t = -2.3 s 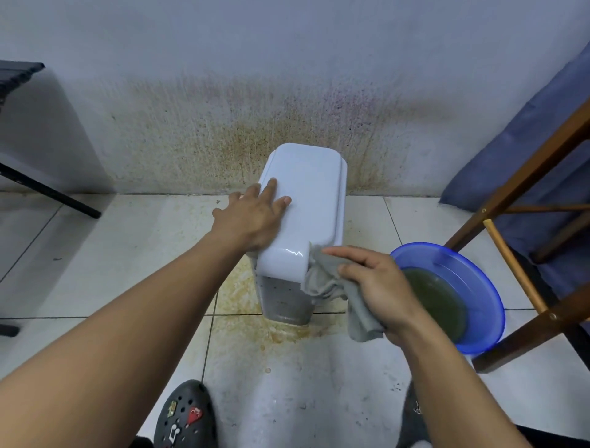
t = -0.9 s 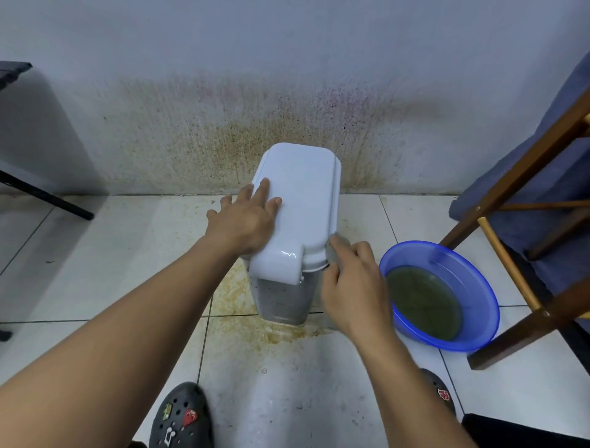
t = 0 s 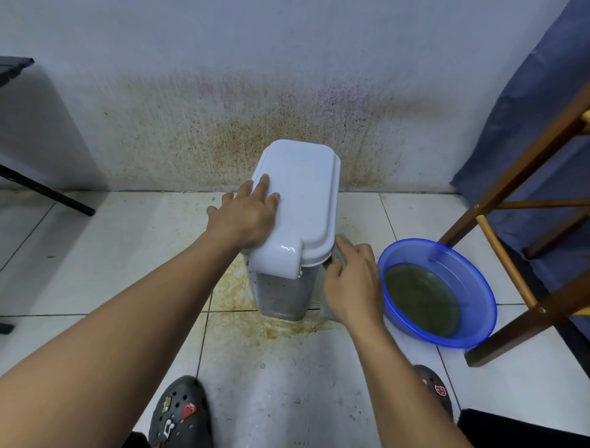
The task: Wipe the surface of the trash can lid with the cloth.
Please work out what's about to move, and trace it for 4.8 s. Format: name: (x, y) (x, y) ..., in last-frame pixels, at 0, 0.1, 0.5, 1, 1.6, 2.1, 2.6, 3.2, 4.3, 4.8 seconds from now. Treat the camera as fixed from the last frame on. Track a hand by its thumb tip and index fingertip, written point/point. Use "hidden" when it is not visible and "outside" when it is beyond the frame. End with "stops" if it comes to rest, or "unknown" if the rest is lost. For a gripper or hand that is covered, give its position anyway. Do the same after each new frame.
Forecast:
grey pedal trash can with white lid: (293, 224) (292, 223) (292, 224) (298, 223) (297, 223) (297, 223) (288, 222) (292, 220) (277, 234) (275, 243)
grey cloth: (333, 263) (330, 265) (330, 277) (332, 262) (340, 258) (346, 252) (303, 243) (268, 250) (351, 200) (297, 200)
left hand: (274, 192)/(262, 173) (274, 192)/(263, 174) (273, 192)/(262, 174) (279, 195)/(267, 176) (279, 195)/(267, 176) (279, 195)/(266, 175) (271, 189)/(261, 181) (307, 183)/(302, 162) (287, 190)/(270, 172) (273, 191)/(267, 169)
right hand: (340, 258)/(339, 231) (332, 268)/(338, 241) (334, 272)/(326, 252) (333, 252)/(330, 239) (340, 248)/(335, 240) (343, 243)/(336, 237) (306, 249)/(298, 228) (278, 283)/(254, 261) (371, 221)/(357, 188) (290, 221)/(283, 193)

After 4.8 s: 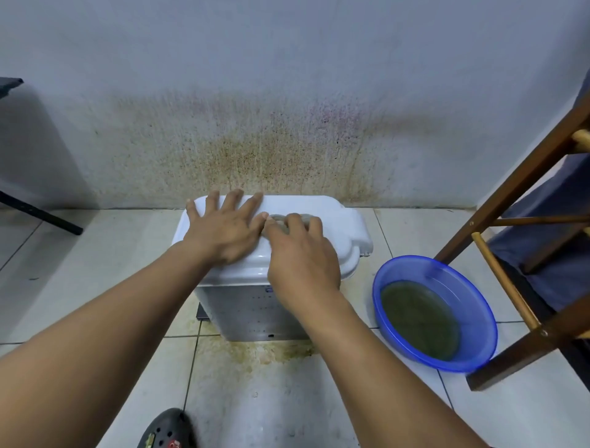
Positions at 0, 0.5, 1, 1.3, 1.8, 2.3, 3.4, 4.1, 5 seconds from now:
grey cloth: (288, 222) (291, 211) (365, 240) (383, 251) (361, 258) (289, 273) (361, 275) (371, 253) (344, 292)
right hand: (280, 244)/(273, 214) (299, 216)/(290, 206) (387, 263)/(362, 236) (398, 246)/(383, 234) (368, 256)/(362, 241) (295, 304)/(298, 280) (369, 273)/(366, 251) (368, 261)/(373, 230) (350, 284)/(363, 266)

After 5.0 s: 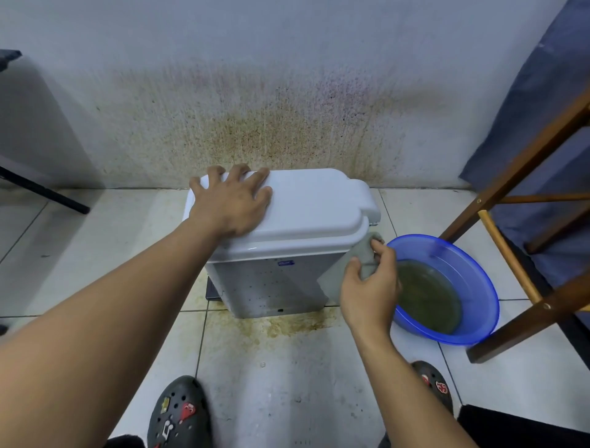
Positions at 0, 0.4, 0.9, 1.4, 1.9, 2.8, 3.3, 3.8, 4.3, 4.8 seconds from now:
grey pedal trash can with white lid: (279, 240) (280, 241) (282, 239) (283, 237) (282, 237) (283, 239) (284, 236) (284, 237) (293, 238) (291, 236)
grey cloth: (351, 265) (365, 257) (252, 248) (214, 244) (311, 236) (351, 248) (350, 260) (342, 244) (360, 243) (343, 280)
left hand: (267, 184)/(265, 167) (272, 185)/(268, 168) (273, 188)/(266, 168) (273, 191)/(265, 166) (271, 190)/(265, 168) (272, 191)/(265, 169) (267, 189)/(258, 173) (275, 203)/(279, 182) (289, 199)/(285, 181) (286, 197)/(283, 173)
right hand: (358, 257)/(371, 240) (359, 261)/(370, 250) (245, 266)/(241, 245) (213, 273)/(205, 249) (310, 253)/(298, 232) (358, 253)/(340, 232) (365, 227)/(352, 208) (351, 217)/(350, 222) (362, 211)/(345, 209) (344, 280)/(345, 245)

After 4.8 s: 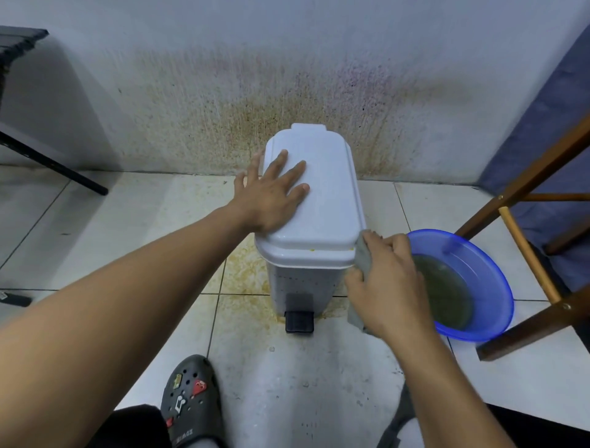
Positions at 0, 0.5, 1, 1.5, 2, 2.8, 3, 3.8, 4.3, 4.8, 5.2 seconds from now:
grey cloth: (360, 268) (323, 258) (285, 248) (333, 260) (316, 265) (290, 274) (321, 276) (378, 247) (309, 255) (268, 242) (308, 260)
right hand: (362, 268)/(363, 233) (307, 289)/(313, 271) (290, 288)/(284, 262) (344, 297)/(334, 262) (242, 249)/(250, 232) (296, 315)/(281, 273) (322, 325)/(314, 275) (386, 272)/(382, 235) (312, 297)/(309, 258) (262, 269)/(259, 240) (308, 293)/(287, 257)

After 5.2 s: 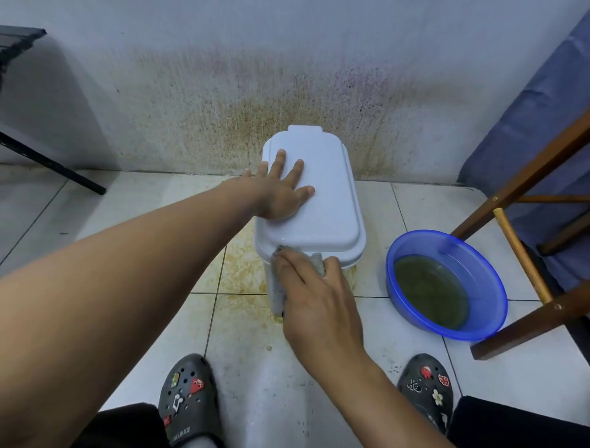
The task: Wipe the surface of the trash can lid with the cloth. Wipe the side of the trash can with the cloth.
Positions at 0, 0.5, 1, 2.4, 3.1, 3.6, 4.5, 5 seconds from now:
grey pedal trash can with white lid: (308, 223) (308, 223) (307, 224) (307, 225) (308, 224) (308, 224) (295, 230) (298, 229)
grey cloth: (304, 260) (351, 262) (365, 182) (322, 259) (269, 244) (354, 277) (390, 247) (397, 215)
left hand: (311, 188)/(299, 160) (311, 187)/(299, 161) (299, 170)/(295, 159) (298, 194)/(296, 160) (298, 194)/(295, 160) (298, 194)/(295, 162) (250, 172)/(241, 174) (248, 209)/(238, 223)
right hand: (303, 293)/(283, 258) (360, 279)/(336, 255) (382, 196)/(375, 167) (353, 279)/(322, 259) (260, 270)/(262, 275) (371, 297)/(354, 278) (396, 244)/(388, 222) (399, 202)/(388, 178)

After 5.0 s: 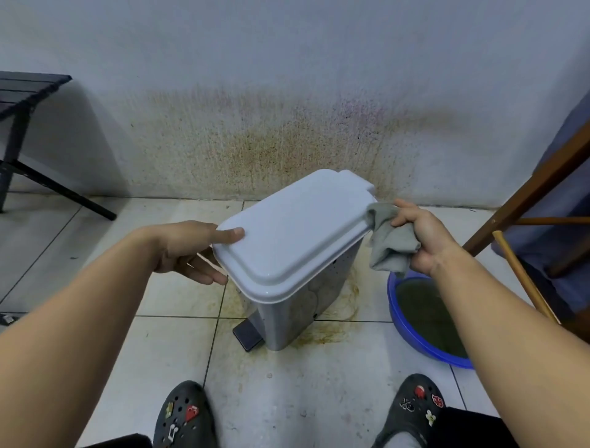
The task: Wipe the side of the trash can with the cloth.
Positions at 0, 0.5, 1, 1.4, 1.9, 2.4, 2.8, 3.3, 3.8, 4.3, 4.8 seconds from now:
grey pedal trash can with white lid: (295, 254) (294, 251) (299, 235) (299, 233) (301, 235) (302, 235) (300, 234) (302, 233) (306, 231) stops
grey cloth: (392, 239) (375, 258) (363, 219) (349, 218) (364, 219) (332, 211) (321, 209) (292, 204) (263, 207) (249, 239) (243, 216)
left hand: (245, 235)/(237, 248) (231, 216)/(225, 222) (253, 177)/(247, 192) (255, 160)/(243, 180) (257, 164)/(243, 181) (257, 163)/(244, 181) (256, 163)/(245, 180) (256, 164)/(241, 178) stops
right hand: (392, 226)/(382, 203) (380, 248)/(375, 239) (368, 211)/(370, 200) (357, 213)/(359, 204) (373, 212)/(385, 202) (325, 218)/(340, 199) (319, 222)/(330, 198) (283, 228)/(290, 201) (284, 231)/(269, 206) (264, 261)/(247, 243) (259, 234)/(246, 219)

